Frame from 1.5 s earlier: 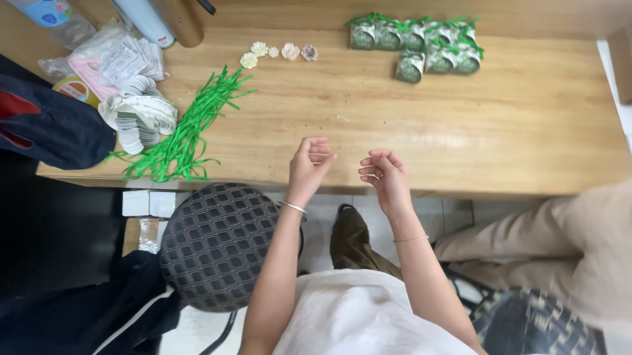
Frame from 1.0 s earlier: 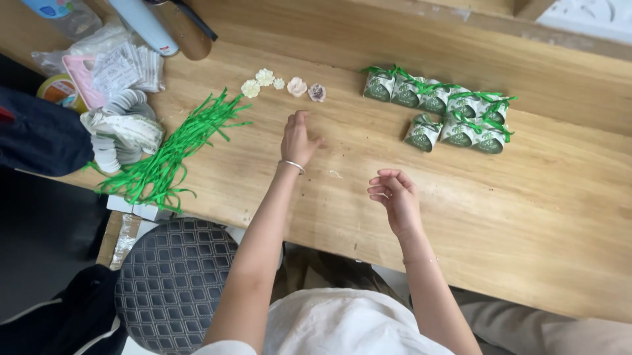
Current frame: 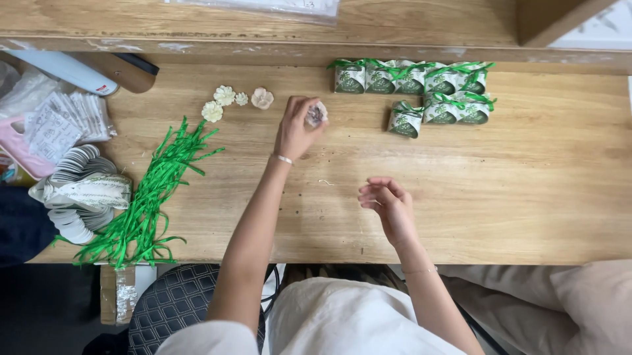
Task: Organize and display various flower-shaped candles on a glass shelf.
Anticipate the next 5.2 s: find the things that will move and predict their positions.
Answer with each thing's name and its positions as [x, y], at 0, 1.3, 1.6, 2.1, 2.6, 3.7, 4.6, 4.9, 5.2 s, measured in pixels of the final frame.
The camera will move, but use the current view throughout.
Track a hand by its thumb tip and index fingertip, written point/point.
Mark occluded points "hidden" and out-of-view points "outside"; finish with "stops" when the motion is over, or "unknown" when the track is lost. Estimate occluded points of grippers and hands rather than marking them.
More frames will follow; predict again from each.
white and purple flower candle: [315, 114] [389, 161] [374, 150] [359, 143] [363, 142] [377, 171] [375, 195] [361, 193] [361, 194]
left hand: [327, 125]/[318, 101] [401, 185]/[364, 141] [358, 154]/[360, 137] [330, 139]/[358, 137] [335, 143]/[358, 136] [387, 184]/[363, 166] [370, 187]/[371, 174] [357, 203]/[345, 155] [377, 230]/[347, 172]
right hand: [378, 187]/[370, 181] [423, 159]/[402, 130] [426, 164]/[402, 134] [420, 165]/[405, 145] [417, 171]/[405, 149] [362, 188]/[383, 152] [393, 186]/[380, 176] [393, 185]/[364, 172] [397, 165]/[347, 176]

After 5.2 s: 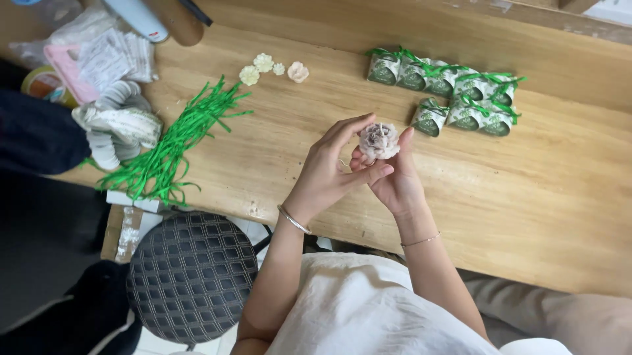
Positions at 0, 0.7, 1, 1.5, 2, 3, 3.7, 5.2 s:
white and purple flower candle: [379, 141] [294, 244] outside outside outside outside outside outside
left hand: [389, 173]/[372, 115] [318, 258]/[272, 263] outside outside outside outside outside outside
right hand: [415, 131]/[366, 137] [320, 218]/[286, 206] [225, 309]/[185, 315] outside outside outside outside outside

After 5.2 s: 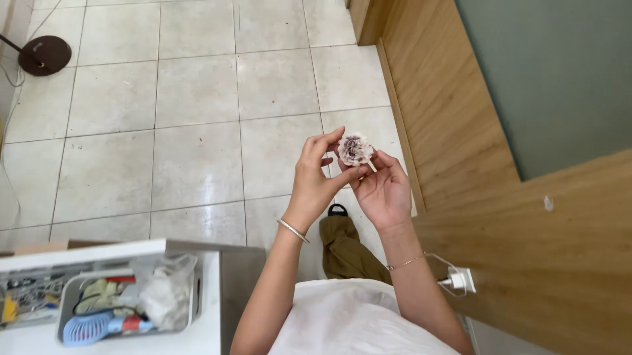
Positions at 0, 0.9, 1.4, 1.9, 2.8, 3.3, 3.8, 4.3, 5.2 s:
white and purple flower candle: [354, 149] outside outside outside outside outside outside outside outside
left hand: [362, 170]/[343, 129] outside outside outside outside outside outside outside outside
right hand: [382, 151]/[366, 145] outside outside outside outside outside outside outside outside

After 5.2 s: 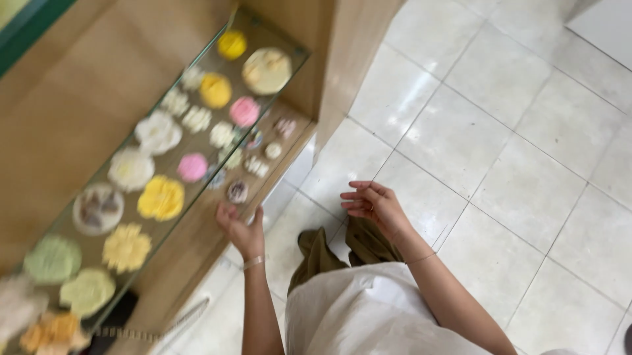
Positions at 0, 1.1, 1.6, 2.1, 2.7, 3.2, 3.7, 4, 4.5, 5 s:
left hand: [262, 208]/[221, 202] [598, 40]/[598, 30] outside outside outside outside outside outside outside outside
right hand: [363, 187]/[351, 185] [624, 69]/[612, 63] outside outside outside outside outside outside outside outside

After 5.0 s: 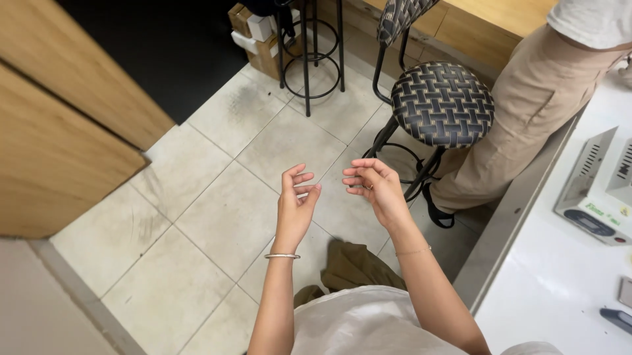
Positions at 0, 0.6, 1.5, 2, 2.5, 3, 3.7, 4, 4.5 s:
left hand: [318, 186]/[303, 166] [314, 39]/[305, 26] outside outside outside outside outside outside outside
right hand: [363, 168]/[354, 164] [340, 30]/[334, 28] outside outside outside outside outside outside outside

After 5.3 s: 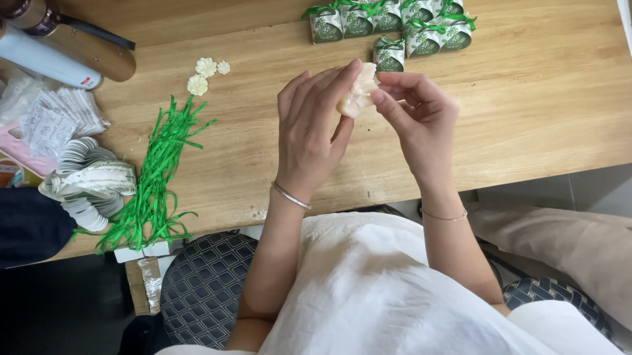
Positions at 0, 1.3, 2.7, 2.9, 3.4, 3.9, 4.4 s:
pale pink flower candle: [359, 90] [367, 99] [343, 73] [342, 75] [341, 75] [345, 86] [346, 94]
left hand: [351, 110]/[353, 63] [351, 107]/[374, 71] [318, 80]/[364, 83] [320, 83]/[360, 84] [334, 89]/[350, 80] [367, 105]/[330, 68] [380, 107]/[334, 65]
right hand: [377, 94]/[381, 77] [378, 92]/[385, 91] [378, 79]/[365, 64] [373, 82]/[365, 64] [364, 93]/[359, 73] [390, 94]/[356, 70] [389, 93]/[344, 85]

